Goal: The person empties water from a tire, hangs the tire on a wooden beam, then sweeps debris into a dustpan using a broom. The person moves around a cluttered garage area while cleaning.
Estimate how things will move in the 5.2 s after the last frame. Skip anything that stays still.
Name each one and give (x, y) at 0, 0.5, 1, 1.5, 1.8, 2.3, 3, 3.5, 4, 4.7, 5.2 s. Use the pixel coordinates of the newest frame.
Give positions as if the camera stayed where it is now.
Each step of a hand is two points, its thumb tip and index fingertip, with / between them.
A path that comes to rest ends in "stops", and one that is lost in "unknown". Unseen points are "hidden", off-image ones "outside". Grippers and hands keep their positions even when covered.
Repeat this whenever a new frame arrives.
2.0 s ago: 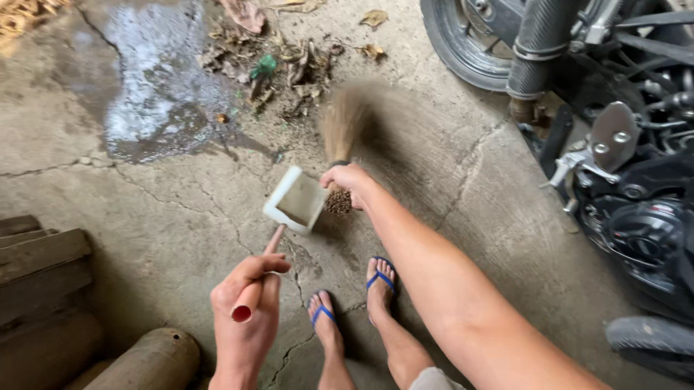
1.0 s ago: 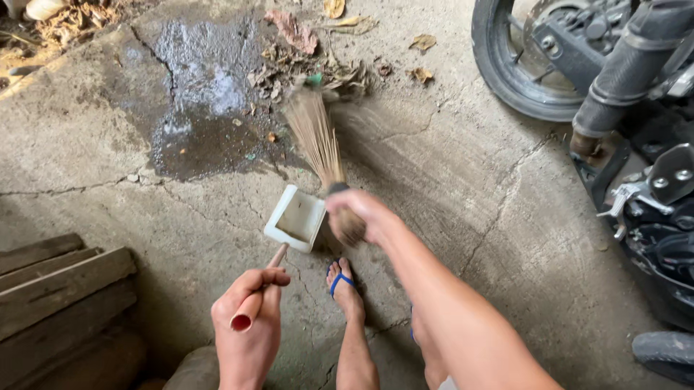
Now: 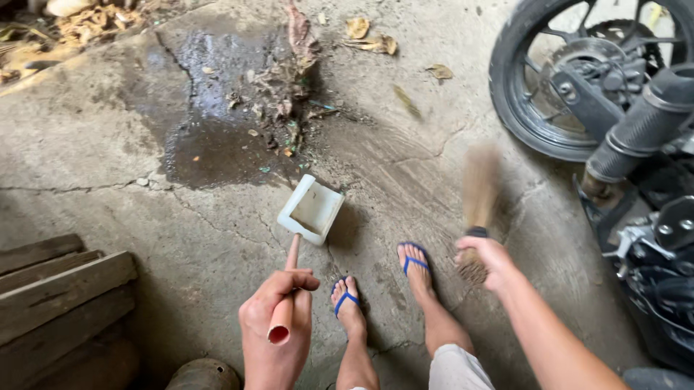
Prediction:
stick broom with black band: (478, 211) (389, 117) (434, 84) (400, 108) (317, 103) (380, 117) (336, 175) (286, 147) (210, 117) (289, 168) (248, 14)
white dustpan with pink handle: (311, 210) (313, 179) (314, 166) (312, 166) (280, 182) (227, 195) (192, 210) (158, 228) (147, 240) (96, 229) (141, 166)
pile of dry leaves and litter: (287, 92) (287, 92) (287, 92) (287, 92) (263, 80) (199, 55) (199, 55) (199, 55) (199, 55) (199, 55) (185, 32)
left hand: (300, 288)/(307, 280) (318, 265)/(324, 257) (330, 253)/(336, 246) (316, 259)/(322, 248) (285, 274)/(288, 263) (234, 262)/(240, 252) (209, 264)/(217, 259) (172, 286)/(183, 279) (175, 310)/(183, 303) (142, 294)/(146, 279) (203, 220)/(202, 204)
right hand: (457, 237)/(460, 235) (372, 148)/(377, 148) (399, 103)/(403, 105) (377, 148)/(381, 141) (291, 126)/(297, 128) (352, 141)/(355, 141) (295, 172)/(299, 177) (299, 173)/(306, 172) (185, 97)/(190, 101) (338, 166)/(344, 163) outside

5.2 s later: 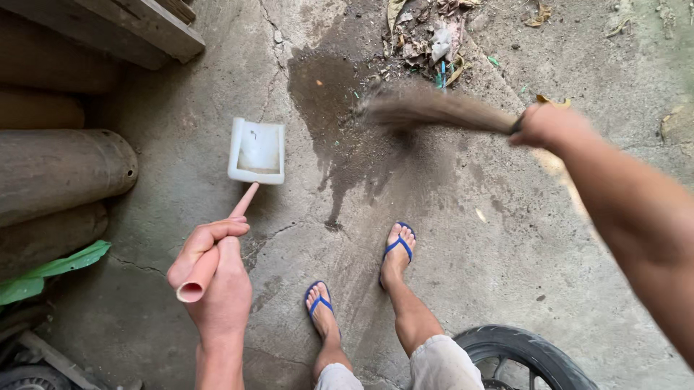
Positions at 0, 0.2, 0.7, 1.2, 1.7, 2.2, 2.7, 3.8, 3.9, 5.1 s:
stick broom with black band: (461, 112) (514, 55) (390, 138) (515, 16) (417, 29) (437, 155) outside (518, 94) (520, 99) (626, 28)
white dustpan with pink handle: (257, 153) (268, 156) (258, 104) (253, 29) outside outside outside outside outside outside
pile of dry leaves and litter: (428, 46) (436, 12) outside outside outside outside outside outside stops
left hand: (227, 236)/(241, 228) (233, 233)/(247, 225) (202, 185)/(215, 178) (203, 124)/(213, 117) (285, 22)/(299, 11) outside outside outside outside outside
right hand: (508, 147)/(525, 141) (546, 109)/(573, 98) (449, 148)/(464, 141) (537, 78)/(559, 82) (470, 65)/(478, 60) (502, 179)/(504, 162) (682, 20)/outside (597, 115)/(595, 94) (595, 93)/(594, 90) (608, 27)/(600, 34)

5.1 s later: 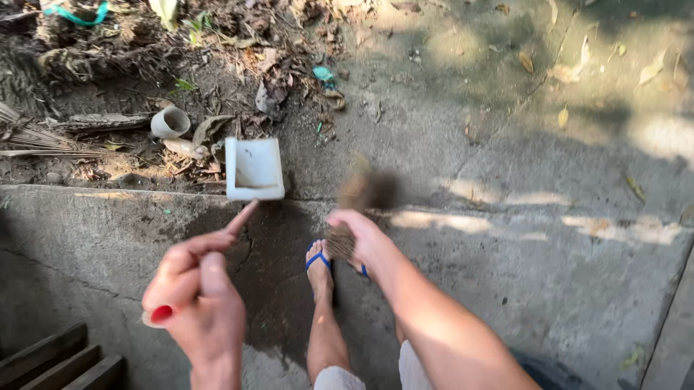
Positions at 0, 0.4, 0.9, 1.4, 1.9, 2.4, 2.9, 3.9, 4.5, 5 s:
stick broom with black band: (352, 206) (425, 231) (377, 172) (330, 196) (318, 136) (235, 52) (380, 65) (238, 182) (215, 153) (193, 155)
white dustpan with pink handle: (255, 169) (243, 126) (290, 152) (162, 185) (66, 244) (42, 211) (78, 163) (54, 267) (85, 285) (99, 280)
pile of dry leaves and litter: (276, 76) (276, 76) (276, 76) (276, 76) (225, 39) (197, 2) outside stops
cut white plastic bottle: (170, 122) (170, 122) (170, 122) (170, 122) (170, 122) (170, 122) (170, 122) (170, 122) (108, 180) (111, 87)
whitish plastic bottle: (185, 147) (185, 147) (185, 147) (185, 147) (185, 147) (185, 147) (185, 147) (185, 147) (116, 181) (76, 170)
left hand: (211, 252)/(224, 244) (180, 224)/(198, 229) (235, 236)/(248, 237) (147, 301)/(154, 300) (88, 344)/(91, 337) (101, 286)/(99, 279) (132, 256)/(132, 243) (108, 362)/(109, 356) (136, 369)/(133, 358) (156, 369)/(156, 363)
right hand: (340, 219)/(341, 222) (414, 296)/(420, 282) (358, 204)/(360, 205) (320, 178)/(322, 182) (324, 162)/(330, 174) (218, 48)/(227, 50) (359, 62)/(368, 62) (284, 184)/(290, 183) (258, 164)/(268, 163) (230, 189)/(241, 179)

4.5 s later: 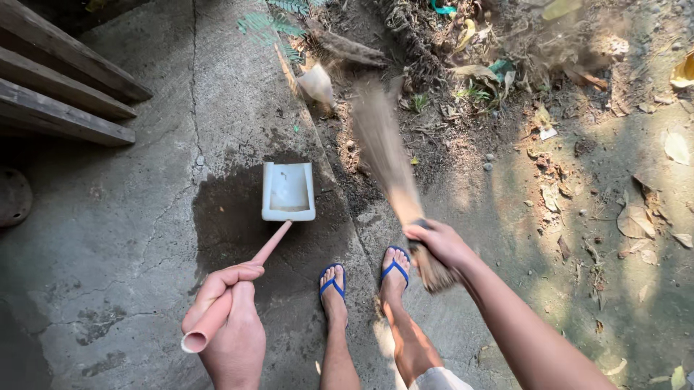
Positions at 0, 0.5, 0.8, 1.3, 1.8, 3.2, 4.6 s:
stick broom with black band: (399, 184) (390, 169) (333, 122) (417, 148) (408, 219) (461, 122) (493, 186)
white dustpan with pink handle: (288, 192) (290, 193) (281, 196) (272, 195) (275, 189) (337, 177) (445, 119)
cut white plastic bottle: (317, 83) (401, 58) (380, 52) hidden hidden hidden hidden
whitish plastic bottle: (323, 95) (320, 60) (319, 40) (299, 19) stops
left hand: (243, 280)/(252, 274) (243, 289)/(251, 289) (239, 292)/(248, 291) (228, 294)/(236, 296) (221, 270)/(229, 267) (288, 260)/(300, 257) (369, 190)/(383, 185)
right hand: (411, 230)/(410, 232) (377, 215)/(385, 215) (335, 168)/(339, 170) (390, 193)/(410, 191) (432, 252)/(434, 248) (466, 172)/(471, 171) (497, 158)/(498, 160)

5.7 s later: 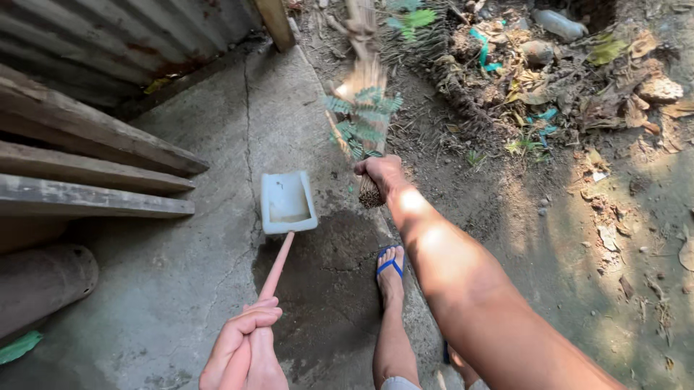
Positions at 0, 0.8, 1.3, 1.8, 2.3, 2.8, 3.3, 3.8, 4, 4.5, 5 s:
stick broom with black band: (367, 130) (343, 134) (483, 104) (393, 136) (395, 159) (422, 186) (445, 179) (454, 167) (440, 161) (385, 113) (399, 103)
white dustpan with pink handle: (288, 203) (313, 199) (289, 162) (303, 157) (305, 162) (307, 159) (303, 163) (292, 165) (262, 139) (246, 83) (257, 79)
whitish plastic bottle: (352, 85) (675, 65) outside outside outside outside outside outside outside hidden hidden
left hand: (261, 321)/(270, 325) (250, 291)/(258, 290) (253, 235)/(263, 232) (275, 213)/(285, 209) (280, 198)/(289, 195) (288, 220)/(240, 212) (253, 226)/(247, 223) (155, 134)/(138, 117) (126, 50)/(106, 39) outside outside
right hand: (355, 168)/(362, 170) (355, 183)/(365, 171) (390, 182)/(436, 170) (373, 206)/(393, 193) (387, 234)/(410, 207) (417, 269)/(439, 240) (448, 266)/(469, 237) (482, 256)/(493, 219) (459, 242)/(478, 208) (389, 211)/(414, 176) (393, 192)/(417, 165)

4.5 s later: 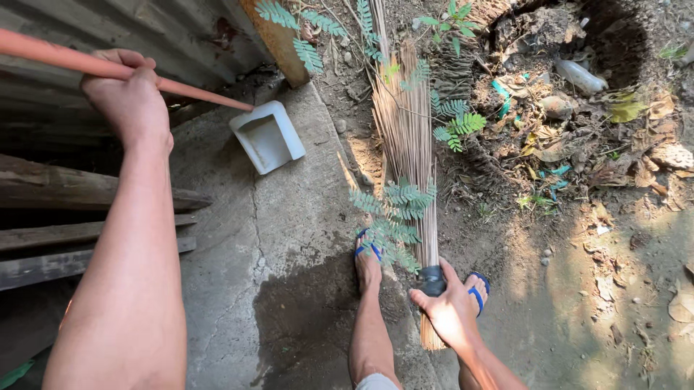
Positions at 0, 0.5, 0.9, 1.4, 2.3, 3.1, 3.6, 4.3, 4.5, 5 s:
stick broom with black band: (414, 190) (430, 182) (446, 200) (437, 178) (455, 187) (472, 187) (463, 171) (415, 45) (416, 47) (453, 93)
thin branch with feathery green leaves: (393, 217) (393, 217) (394, 216) (445, 157) outside outside outside (278, 8) (289, 65) (260, 53)
left hand: (150, 75)/(138, 65) (142, 38)/(134, 25) (335, 21)/(336, 18) (333, 11)/(327, 10) outside outside outside outside outside (367, 92)/(353, 100)
right hand: (414, 297)/(441, 260) (420, 281)/(444, 248) (436, 295)/(465, 263) (426, 271)/(455, 241) (450, 281)/(480, 249) (466, 286)/(493, 255) (461, 273)/(481, 242) (407, 131)/(420, 113) (411, 127)/(426, 109) (442, 165)/(460, 146)

